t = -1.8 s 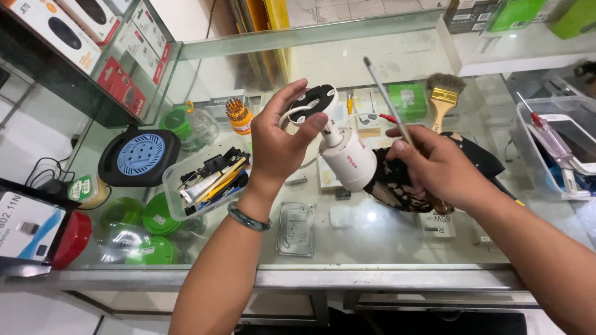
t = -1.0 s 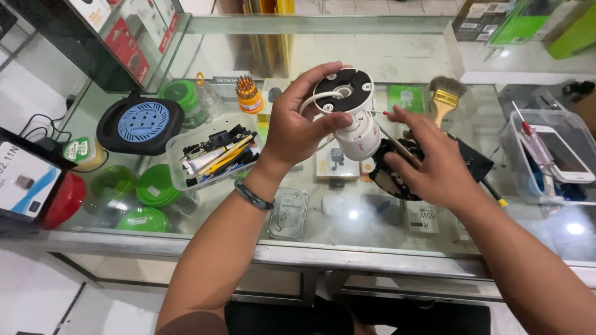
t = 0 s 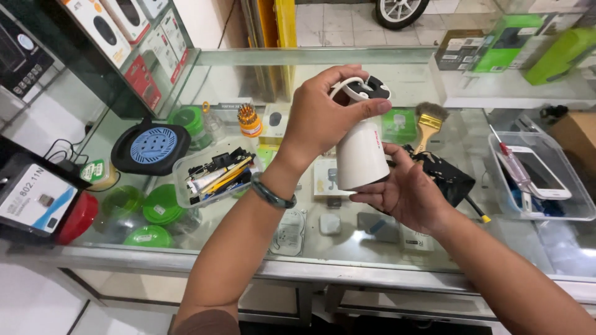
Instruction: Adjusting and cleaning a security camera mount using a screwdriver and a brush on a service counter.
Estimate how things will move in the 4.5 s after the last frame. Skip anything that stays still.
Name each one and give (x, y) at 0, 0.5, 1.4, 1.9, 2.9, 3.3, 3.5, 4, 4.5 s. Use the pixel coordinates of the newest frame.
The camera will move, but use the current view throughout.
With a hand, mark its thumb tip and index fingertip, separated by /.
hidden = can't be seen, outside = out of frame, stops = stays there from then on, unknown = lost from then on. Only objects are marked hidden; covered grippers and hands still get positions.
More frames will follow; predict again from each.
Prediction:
white security camera with mount and cable: (361, 149) (375, 162) (395, 172) (384, 175) (381, 172) (363, 147) (367, 131) (378, 134) (389, 134)
left hand: (390, 107)/(366, 76) (348, 100)/(356, 93) (347, 107)/(359, 95) (366, 108)/(376, 117) (347, 104)/(374, 106) (326, 98)/(358, 104) (318, 102)/(343, 92) (308, 97)/(323, 90) (326, 91)/(340, 94)
right hand: (420, 167)/(372, 146) (406, 167)/(351, 169) (432, 172)/(363, 164) (430, 162)/(352, 176) (421, 161)/(364, 212) (460, 176)/(369, 183) (449, 193)/(383, 145) (427, 172)/(399, 129) (409, 160)/(418, 122)

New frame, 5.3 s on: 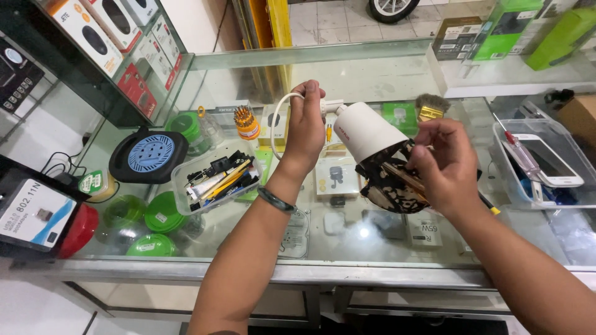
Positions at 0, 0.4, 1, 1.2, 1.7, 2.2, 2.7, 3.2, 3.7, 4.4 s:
white security camera with mount and cable: (365, 132) (380, 135) (392, 118) (395, 121) (403, 114) (398, 109) (396, 117) (381, 134) (384, 111) (378, 136)
left hand: (309, 85)/(317, 89) (325, 89)/(327, 94) (324, 90)/(332, 98) (325, 89)/(339, 106) (336, 95)/(341, 98) (335, 93)/(346, 97) (319, 87)/(336, 99) (318, 87)/(324, 92) (318, 89)/(330, 105) (313, 85)/(324, 92)
right hand: (416, 148)/(420, 128) (380, 187)/(439, 116) (469, 114)/(479, 99) (450, 122)/(458, 102) (432, 121)/(455, 98) (478, 101)/(443, 105) (495, 107)/(444, 91) (420, 181)/(454, 101) (448, 115)/(461, 93) (462, 112)/(428, 100)

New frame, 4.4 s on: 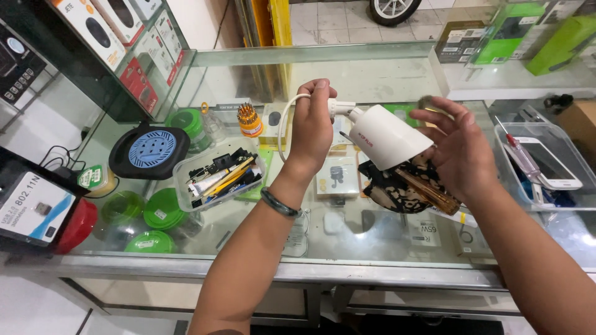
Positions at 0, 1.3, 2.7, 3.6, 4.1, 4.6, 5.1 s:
white security camera with mount and cable: (384, 136) (395, 121) (379, 137) (321, 139) (307, 139) (302, 133) (304, 128)
long screwdriver with amber handle: (403, 174) (403, 174) (406, 174) (405, 162) (400, 139) (391, 143) (387, 139)
left hand: (321, 83)/(331, 91) (326, 86)/(332, 91) (355, 100)/(349, 105) (338, 100)/(313, 88) (322, 98)/(292, 71) (326, 105)/(299, 79) (306, 112)/(275, 59)
right hand: (469, 114)/(433, 102) (424, 139)/(428, 103) (428, 125)/(417, 124) (410, 173)/(414, 170) (429, 157)/(430, 144) (415, 160)/(419, 146) (408, 154)/(412, 144)

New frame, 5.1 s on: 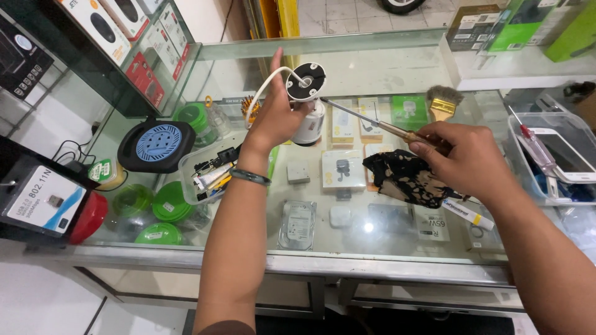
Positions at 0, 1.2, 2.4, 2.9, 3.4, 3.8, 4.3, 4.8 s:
white security camera with mount and cable: (308, 119) (309, 121) (316, 127) (315, 127) (312, 126) (318, 120) (322, 114) (319, 114)
long screwdriver with amber handle: (393, 129) (393, 131) (406, 124) (403, 125) (398, 126) (393, 131) (398, 141) (395, 135)
left hand: (310, 103)/(278, 49) (312, 97)/(307, 85) (318, 99)/(321, 100) (320, 100)/(322, 100) (319, 95)/(321, 101) (319, 89)/(323, 83) (324, 92)/(327, 84) (319, 89)/(319, 87)
right hand: (416, 146)/(420, 135) (410, 152)/(418, 139) (429, 145)/(436, 129) (426, 145)/(436, 129) (421, 148)/(430, 133) (412, 153)/(422, 142) (420, 151)/(412, 174) (412, 160)/(418, 160)

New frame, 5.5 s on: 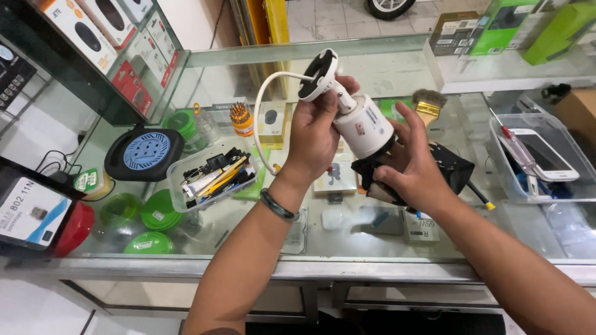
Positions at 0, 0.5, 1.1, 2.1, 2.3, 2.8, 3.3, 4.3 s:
white security camera with mount and cable: (359, 124) (417, 111) (392, 147) (383, 134) (328, 152) (378, 154) (333, 162) (355, 154)
left hand: (334, 89)/(341, 72) (378, 134)/(368, 95) (339, 109)/(363, 103) (305, 104)/(325, 103) (280, 91)/(298, 90) (301, 95)/(328, 99) (290, 99)/(310, 93) (306, 88)/(328, 104)
right hand: (371, 174)/(400, 106) (416, 128)/(434, 103) (409, 142)/(398, 122) (413, 181)/(436, 123) (367, 206)/(405, 164) (415, 199)/(498, 117) (370, 196)/(380, 125) (378, 177)/(369, 144)

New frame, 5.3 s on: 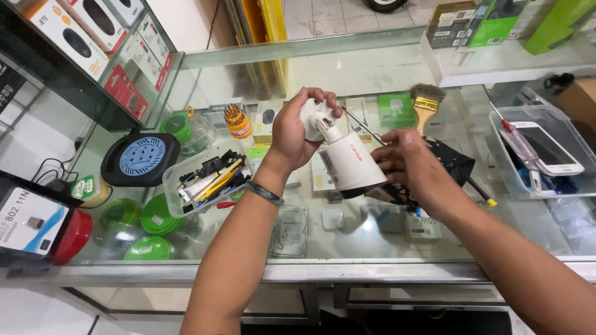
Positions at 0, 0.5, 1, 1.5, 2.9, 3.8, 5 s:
white security camera with mount and cable: (348, 160) (342, 146) (387, 141) (397, 135) (355, 141) (355, 145) (367, 116)
left hand: (307, 89)/(319, 101) (306, 88)/(317, 100) (299, 100)/(331, 83) (317, 96)/(346, 108) (291, 80)/(305, 100) (283, 82)/(313, 106) (266, 75)/(321, 100)
right hand: (407, 131)/(382, 144) (479, 152)/(407, 117) (434, 139)/(399, 122) (432, 128)/(423, 105) (370, 187)/(390, 138) (365, 190)/(400, 123) (397, 139)/(426, 103)

